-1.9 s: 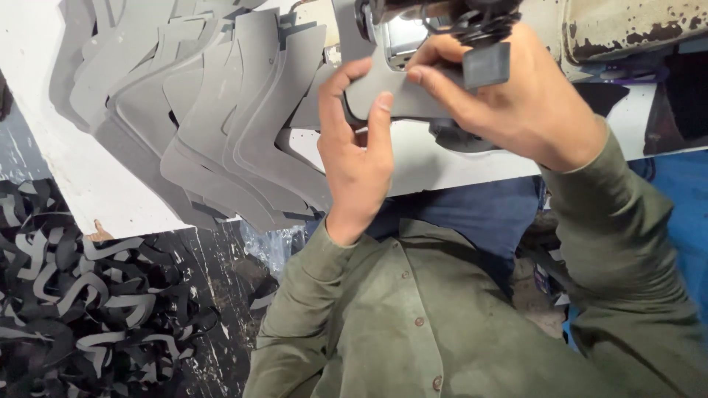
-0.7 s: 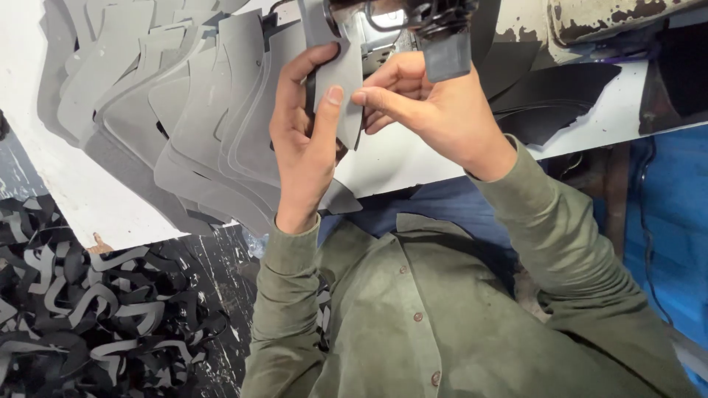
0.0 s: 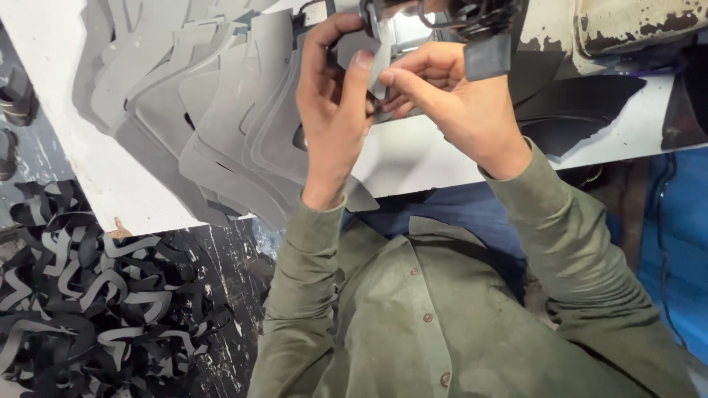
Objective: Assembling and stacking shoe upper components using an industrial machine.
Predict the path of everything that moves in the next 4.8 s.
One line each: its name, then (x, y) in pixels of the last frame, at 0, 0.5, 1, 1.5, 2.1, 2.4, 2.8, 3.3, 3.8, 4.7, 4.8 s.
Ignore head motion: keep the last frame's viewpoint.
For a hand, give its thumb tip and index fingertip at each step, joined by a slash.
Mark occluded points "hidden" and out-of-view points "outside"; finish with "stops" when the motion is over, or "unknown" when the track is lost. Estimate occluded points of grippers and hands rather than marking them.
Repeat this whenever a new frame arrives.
gray and black layered shoe piece: (365, 50) (333, 15) (346, 13) hidden hidden hidden hidden hidden hidden hidden hidden
gray L-shaped shoe piece: hidden (269, 154) (284, 128) (245, 170) (364, 217) (374, 219) (358, 187) (347, 187) (356, 172) (381, 83) (384, 78)
black L-shaped shoe piece: (531, 91) (479, 118) (486, 123) (426, 133) (319, 113) (362, 257) hidden hidden hidden hidden hidden
left hand: (364, 58)/(355, 31) (349, 30)/(322, 1) (290, 142)/(262, 129) (234, 185)/(239, 175) (311, 143)/(343, 125) (345, 123)/(366, 98) (361, 103)/(360, 79) (365, 68)/(349, 32) (366, 63)/(351, 40) (374, 99)/(351, 68) (370, 87)/(347, 60)
right hand: (396, 76)/(388, 77) (478, 97)/(497, 100) (499, 123)/(501, 124) (442, 146)/(433, 142) (390, 225)/(385, 221) (398, 223)/(396, 219) (365, 208)/(368, 207) (365, 191)/(367, 188) (375, 171)/(376, 166) (416, 79)/(428, 67) (427, 69)/(433, 61)

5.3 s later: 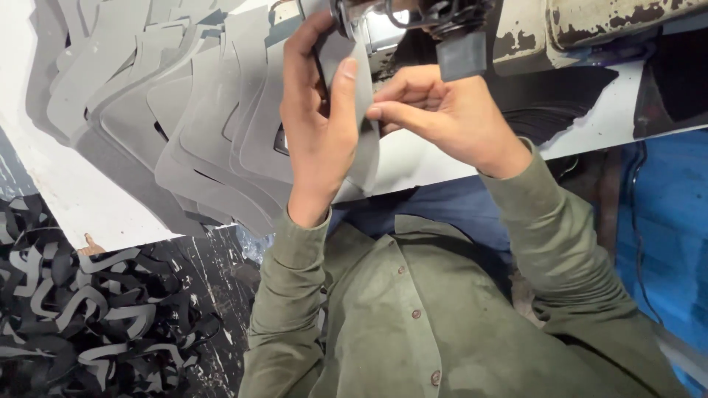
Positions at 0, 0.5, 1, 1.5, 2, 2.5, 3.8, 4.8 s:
gray L-shaped shoe piece: (358, 77) (344, 60) (338, 43) (315, 8) (316, 9) hidden hidden hidden
gray L-shaped shoe piece: hidden hidden hidden (264, 141) (264, 147) (254, 165) (343, 173) (354, 155)
black L-shaped shoe piece: hidden hidden (507, 86) (516, 75) (512, 74) (467, 111) (326, 96) hidden
left hand: (349, 63)/(325, 24) (341, 75)/(325, 40) (346, 55)/(333, 30) (331, 13)/outside (283, 151)/(238, 135) (246, 151)/(234, 144) (338, 117)/(336, 79) (343, 84)/(323, 52)
right hand: (381, 110)/(375, 105) (373, 95)/(366, 95) (377, 68)/(369, 70) (494, 68)/(518, 40) (513, 73)/(535, 63) (497, 114)/(497, 93) (348, 210)/(347, 206) (377, 146)/(371, 141)

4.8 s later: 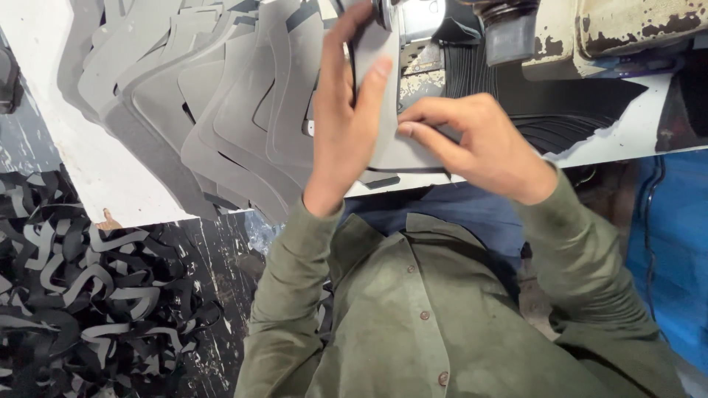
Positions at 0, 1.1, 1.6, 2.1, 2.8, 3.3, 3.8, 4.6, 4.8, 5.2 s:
gray L-shaped shoe piece: (385, 138) (387, 70) (372, 67) (357, 29) (362, 11) hidden hidden hidden hidden hidden
gray L-shaped shoe piece with dark tips: hidden (308, 126) (308, 126) (308, 126) (297, 132) (247, 148) (360, 189) (375, 152) (364, 166) (349, 176)
black L-shaped shoe piece: hidden hidden hidden (548, 90) (540, 72) (483, 98) (346, 208) (350, 115) (347, 96) hidden
left hand: (383, 63)/(367, 30) (379, 58)/(362, 18) (373, 78)/(363, 41) (376, 23)/(372, 10) (314, 131)/(275, 118) (240, 152)/(241, 144) (327, 135)/(344, 116) (383, 102)/(379, 69) (381, 88)/(378, 56) (374, 58)/(363, 32)
right hand: (410, 129)/(404, 126) (408, 103)/(400, 100) (401, 92)/(397, 96) (412, 62)/(405, 60) (541, 80)/(554, 72) (508, 99)/(504, 92) (383, 181)/(382, 174) (366, 199)/(365, 195) (362, 195)/(363, 193) (365, 181)/(363, 177)

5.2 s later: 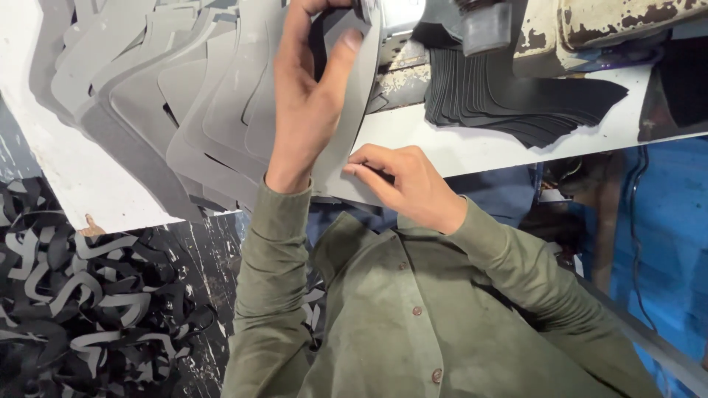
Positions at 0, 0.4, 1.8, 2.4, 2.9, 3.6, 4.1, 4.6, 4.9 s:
gray L-shaped shoe piece with dark tips: (334, 166) (349, 154) (398, 63) (380, 45) (369, 21) (346, 3) hidden hidden hidden
black L-shaped shoe piece: hidden hidden hidden hidden hidden (512, 90) (512, 90) (509, 87) (530, 84)
left hand: (356, 42)/(344, 15) (362, 47)/(349, 18) (361, 42)/(340, 4) (362, 53)/(350, 18) (362, 33)/(353, 4) outside (320, 39)/(300, 17) (270, 144)/(239, 136) (269, 150)/(245, 150)
right hand: (353, 172)/(351, 169) (370, 163)/(366, 160) (406, 79)/(412, 68) (389, 81)/(385, 83) (392, 57)/(386, 59) (493, 89)/(512, 70) (492, 100)/(505, 83) (497, 117)/(521, 100) (520, 109)/(531, 104)

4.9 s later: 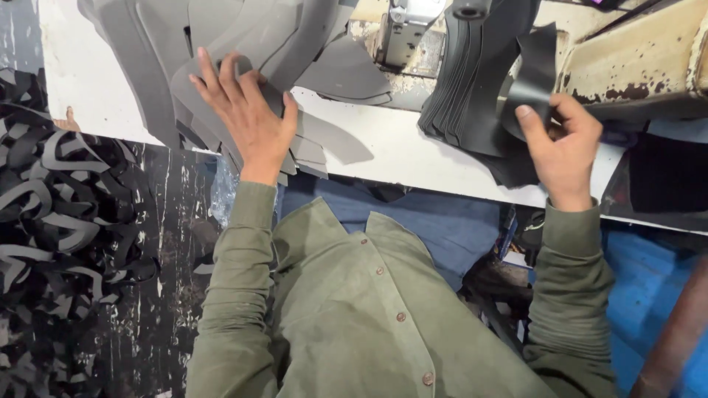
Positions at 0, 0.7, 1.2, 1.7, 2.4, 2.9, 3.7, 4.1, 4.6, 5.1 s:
gray L-shaped shoe piece: (274, 97) (338, 129) (370, 162) (387, 99) (356, 103) (367, 100) (400, 75) (410, 32) (432, 9) (433, 9)
black L-shaped shoe piece: (529, 105) (365, 134) (343, 157) hidden hidden hidden hidden hidden hidden hidden
left hand: (286, 93)/(264, 83) (317, 151)/(321, 144) (352, 60)/(382, 55) (401, 32)/outside outside outside (412, 16)/outside (412, 57)/(400, 15) (412, 17)/outside (414, 23)/outside
right hand: (519, 115)/(529, 114) (366, 162)/(364, 158) (384, 181)/(378, 182) (367, 153)/(371, 156) (370, 125)/(368, 127) (389, 114)/(385, 112) (419, 76)/(415, 72) (446, 28)/(452, 24) outside/(476, 6) (472, 10)/(481, 5)

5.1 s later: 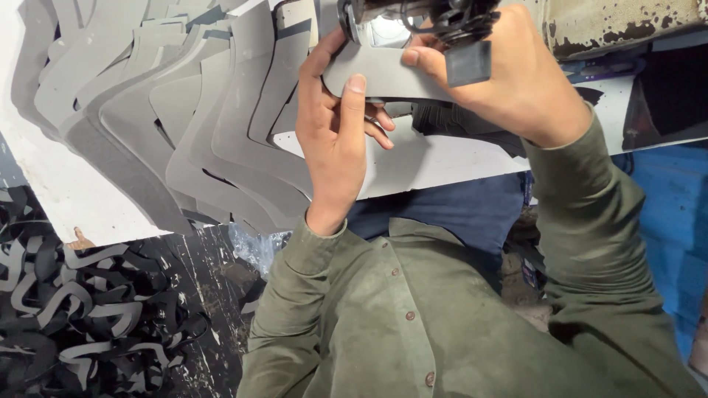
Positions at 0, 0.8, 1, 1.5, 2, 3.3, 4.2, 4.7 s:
gray L-shaped shoe piece: (371, 71) (375, 72) (371, 81) (353, 70) (342, 71) (321, 30) hidden hidden
gray L-shaped shoe piece: hidden hidden hidden hidden hidden (259, 145) (241, 136) (312, 149)
black L-shaped shoe piece: hidden hidden hidden hidden hidden (494, 97) (490, 87) (341, 144)
left hand: (357, 82)/(337, 34) (346, 60)/(323, 22) (343, 58)/(323, 21) (345, 60)/(329, 13) (327, 82)/(319, 41) (336, 31)/(330, 15) (232, 130)/(214, 126) (308, 168)/(312, 159)
right hand: (413, 58)/(421, 46) (406, 79)/(413, 80) (394, 91)/(396, 89) (370, 115)/(362, 113) (368, 99)/(356, 98) (374, 68)/(361, 71) (508, 80)/(516, 87) (336, 175)/(335, 166)

